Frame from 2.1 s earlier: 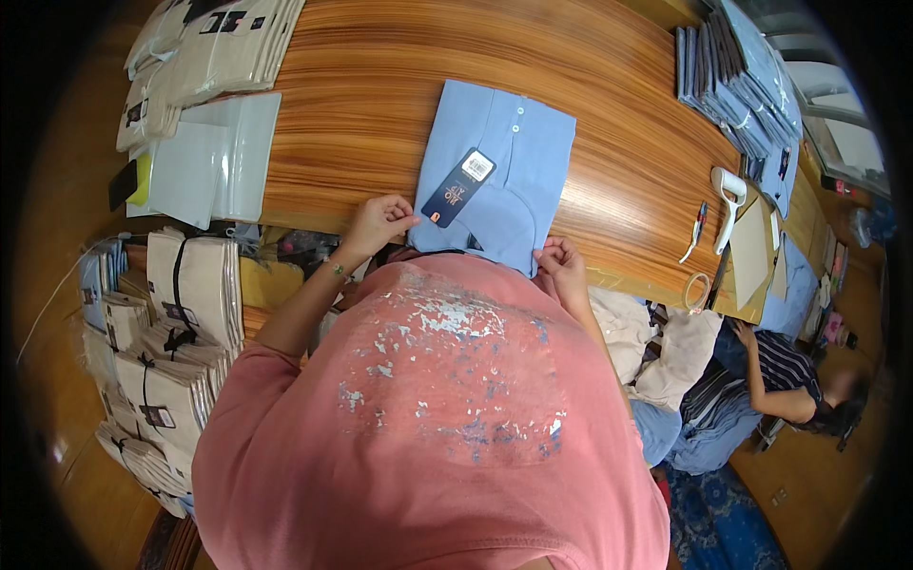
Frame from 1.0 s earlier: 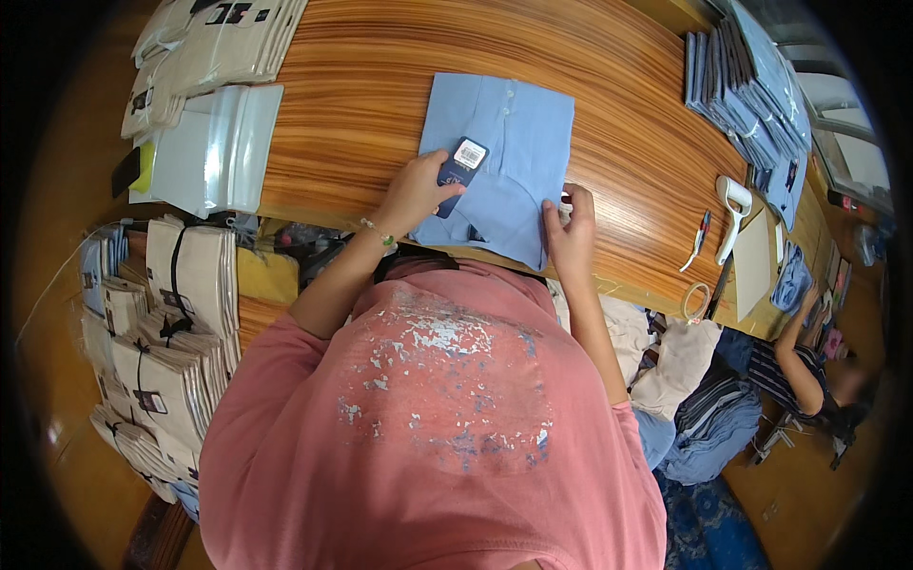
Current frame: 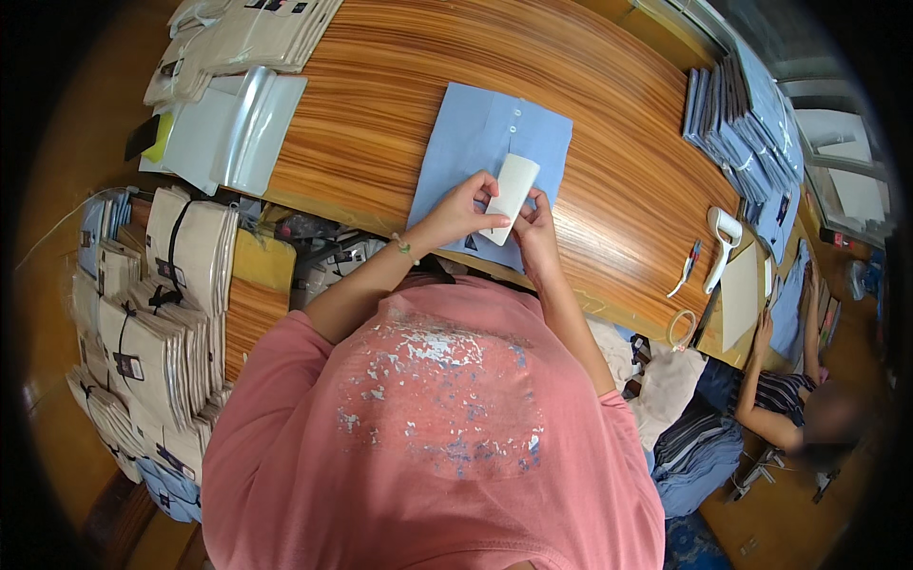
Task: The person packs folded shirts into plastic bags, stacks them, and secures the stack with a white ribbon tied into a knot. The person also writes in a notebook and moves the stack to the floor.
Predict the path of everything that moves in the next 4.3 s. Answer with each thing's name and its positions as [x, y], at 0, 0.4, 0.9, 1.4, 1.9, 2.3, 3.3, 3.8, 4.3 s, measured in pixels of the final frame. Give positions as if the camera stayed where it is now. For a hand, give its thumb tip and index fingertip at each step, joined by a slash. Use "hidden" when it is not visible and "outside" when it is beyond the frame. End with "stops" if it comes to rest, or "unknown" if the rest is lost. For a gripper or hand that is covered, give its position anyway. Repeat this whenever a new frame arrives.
navy hang tag with barcode: [508, 198] [527, 193] [529, 194] [532, 191] [427, 187] [427, 185] [487, 175] [515, 185] [531, 172]
left hand: [506, 215]/[497, 204] [478, 227]/[481, 204] [462, 238]/[458, 233] [472, 253]/[466, 231] [436, 172]/[439, 198] [432, 156]/[444, 184] [500, 143]/[485, 161] [491, 177]/[504, 175] [443, 168]/[436, 148]
right hand: [508, 207]/[516, 186] [529, 201]/[523, 190] [534, 200]/[527, 189] [535, 198]/[531, 188] [488, 226]/[477, 213] [476, 250]/[474, 243] [507, 213]/[502, 207] [509, 218]/[520, 218] [527, 198]/[547, 172]

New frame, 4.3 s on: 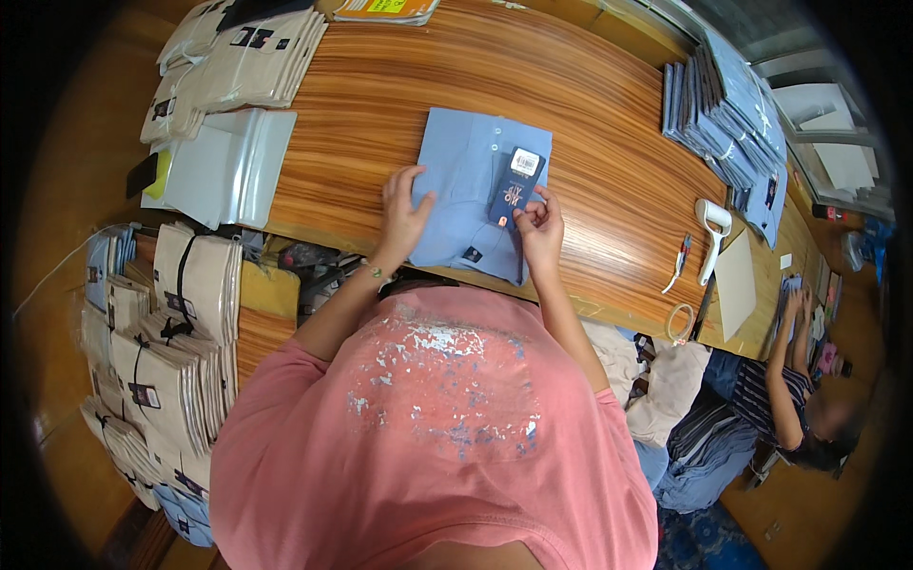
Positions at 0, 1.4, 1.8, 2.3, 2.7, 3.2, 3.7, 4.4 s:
left hand: [432, 191]/[425, 172] [383, 264]/[380, 257] [414, 239]/[409, 246] [412, 246]/[405, 235] [411, 270]/[417, 254] [408, 265]/[412, 253] [426, 168]/[423, 159] [276, 160]/[268, 170]
right hand: [515, 212]/[532, 185] [670, 253]/[685, 246] [521, 255]/[527, 250] [525, 270]/[532, 247] [525, 287]/[525, 267] [519, 283]/[522, 275] [544, 190]/[547, 179] [386, 164]/[381, 153]

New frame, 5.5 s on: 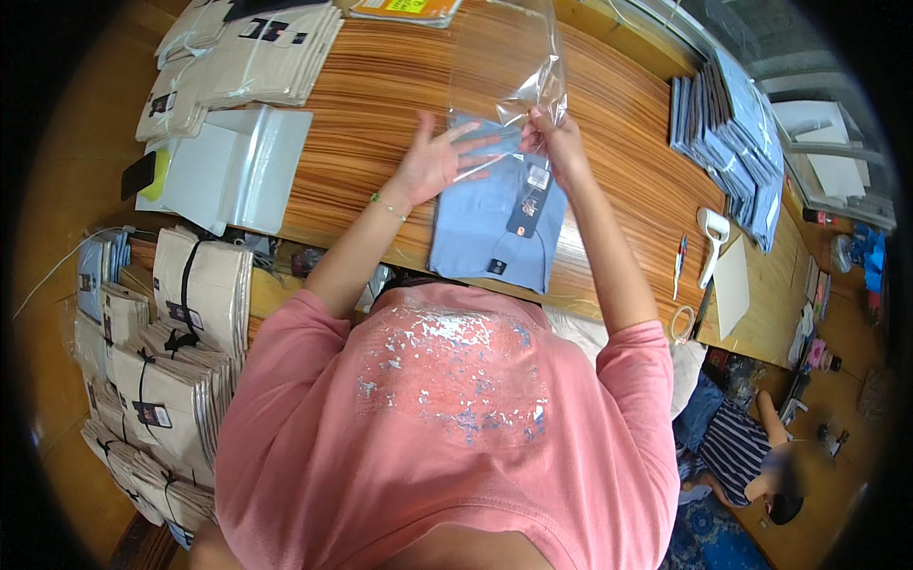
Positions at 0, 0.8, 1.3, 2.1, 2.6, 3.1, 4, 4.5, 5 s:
clear plastic bag: [506, 85] [513, 86] [510, 81] [510, 81] [514, 90] [510, 115] [503, 176] [495, 195] [500, 205]
left hand: [426, 109]/[485, 127] [478, 106]/[488, 102] [461, 115]/[456, 112] [461, 141]/[463, 126] [464, 142]/[463, 129] [459, 165]/[458, 158] [436, 225]/[437, 222] [432, 258]/[427, 257] [431, 274]/[427, 276]
right hand: [530, 111]/[526, 114] [577, 136]/[569, 128] [554, 138]/[561, 149] [562, 147]/[563, 151] [563, 161]/[565, 162] [561, 184]/[562, 187] [541, 267]/[548, 256] [541, 276]/[545, 261] [540, 283]/[540, 266]

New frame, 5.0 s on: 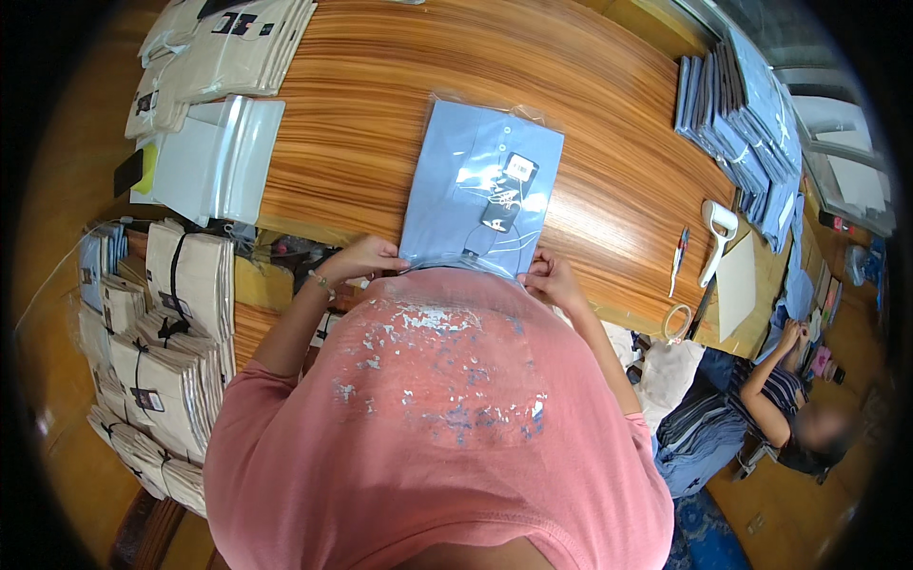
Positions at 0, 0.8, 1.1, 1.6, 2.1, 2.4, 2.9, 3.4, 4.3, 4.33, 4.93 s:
folded light blue shirt: [481, 190] [480, 147] [475, 134] [497, 88] [480, 115] stops
navy hang tag with barcode: [509, 192] [510, 136] [503, 127] hidden hidden hidden hidden hidden hidden hidden hidden
clear plastic bag: [481, 188] [480, 152] [475, 145] [493, 92] [477, 128] [476, 129] [470, 135] [472, 137] [467, 132] [467, 134] [473, 137]
left hand: [407, 261]/[404, 262] [417, 218]/[413, 203] [449, 247]/[466, 210] [456, 153]/[446, 135] [459, 195]/[476, 199] [452, 195]/[444, 182] [446, 224]/[449, 195] [451, 224]/[452, 199] [416, 235]/[419, 219] [408, 227]/[411, 213] [397, 196]/[403, 192]
right hand: [521, 272]/[524, 253] [522, 221]/[532, 197] [513, 214]/[527, 182] [498, 198]/[512, 144] [517, 177]/[523, 159] [481, 194]/[481, 180] [459, 190]/[448, 175] [457, 179]/[440, 155] [462, 166]/[446, 139] [458, 170]/[442, 144] [393, 215]/[394, 210]

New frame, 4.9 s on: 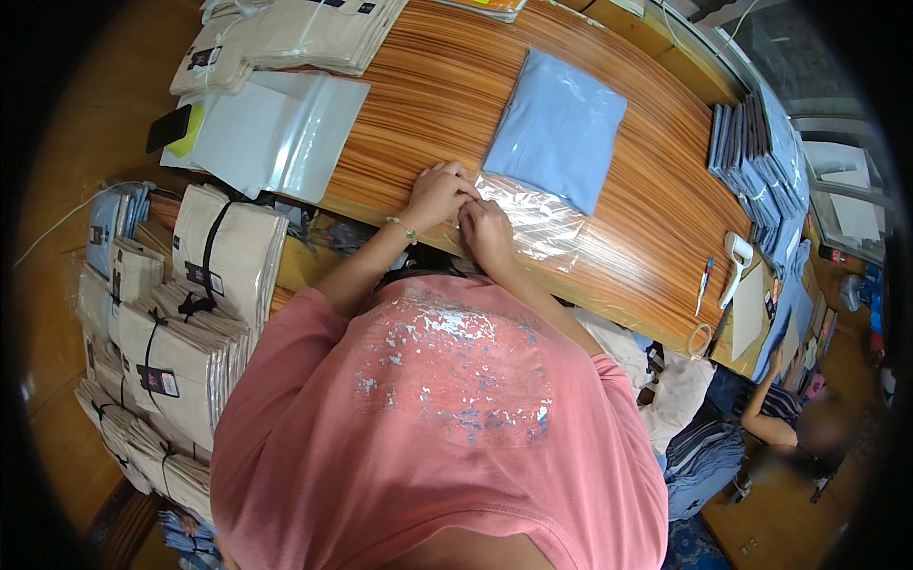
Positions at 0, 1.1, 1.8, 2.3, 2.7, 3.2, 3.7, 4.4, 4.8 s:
folded light blue shirt: [556, 131] [556, 131] [559, 129] [557, 127] [556, 127] [555, 127] [554, 128] [554, 123] [611, 103]
clear plastic bag: [549, 154] [545, 151] [554, 128] [553, 127] [553, 127] [553, 126] [552, 128] [553, 123] [610, 104]
left hand: [470, 198]/[475, 196] [468, 183]/[475, 175] [490, 129]/[485, 138] [492, 120]/[484, 128] [492, 122]/[485, 127] [497, 129]/[501, 115] [488, 134]/[498, 115] [490, 161]/[499, 119] [565, 28]/[554, 15]
right hand: [465, 216]/[466, 212] [582, 231]/[579, 221] [600, 178]/[592, 185] [601, 170]/[591, 174] [600, 174]/[592, 172] [592, 172]/[596, 171] [588, 179]/[595, 162] [578, 199]/[586, 178] [676, 98]/[690, 87]

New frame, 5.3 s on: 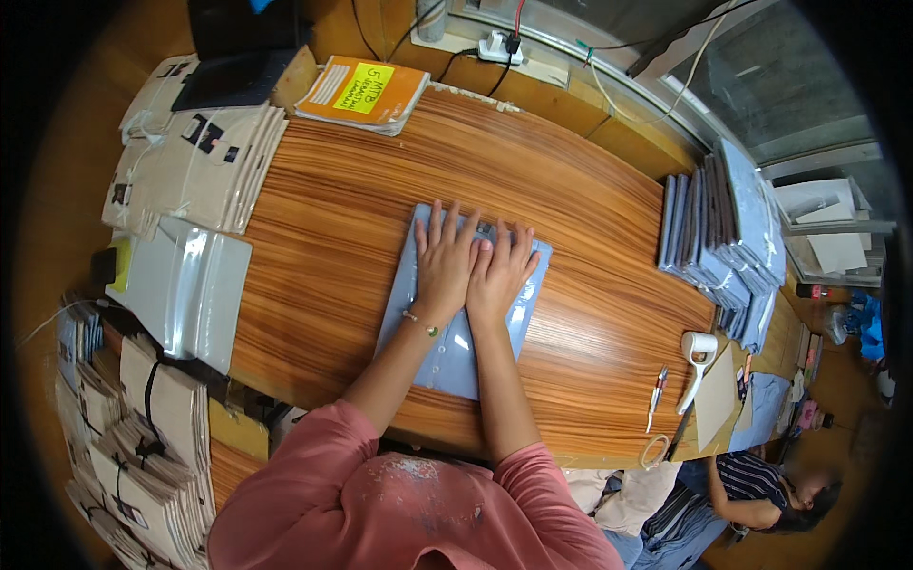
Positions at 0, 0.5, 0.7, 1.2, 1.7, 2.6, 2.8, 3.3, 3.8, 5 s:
left hand: [481, 240]/[477, 209] [493, 247]/[492, 218] [492, 250]/[493, 221] [492, 252]/[492, 223] [485, 231]/[487, 203] [490, 244]/[489, 213] [489, 244]/[489, 214] [485, 240]/[486, 216] [482, 249]/[489, 220] [455, 254]/[466, 228]
right hand: [487, 240]/[499, 219] [500, 249]/[505, 229] [501, 252]/[505, 232] [498, 251]/[504, 234] [511, 233]/[522, 217] [496, 247]/[520, 229] [495, 247]/[517, 230] [491, 245]/[515, 228] [484, 248]/[501, 222] [719, 247]/[735, 228]

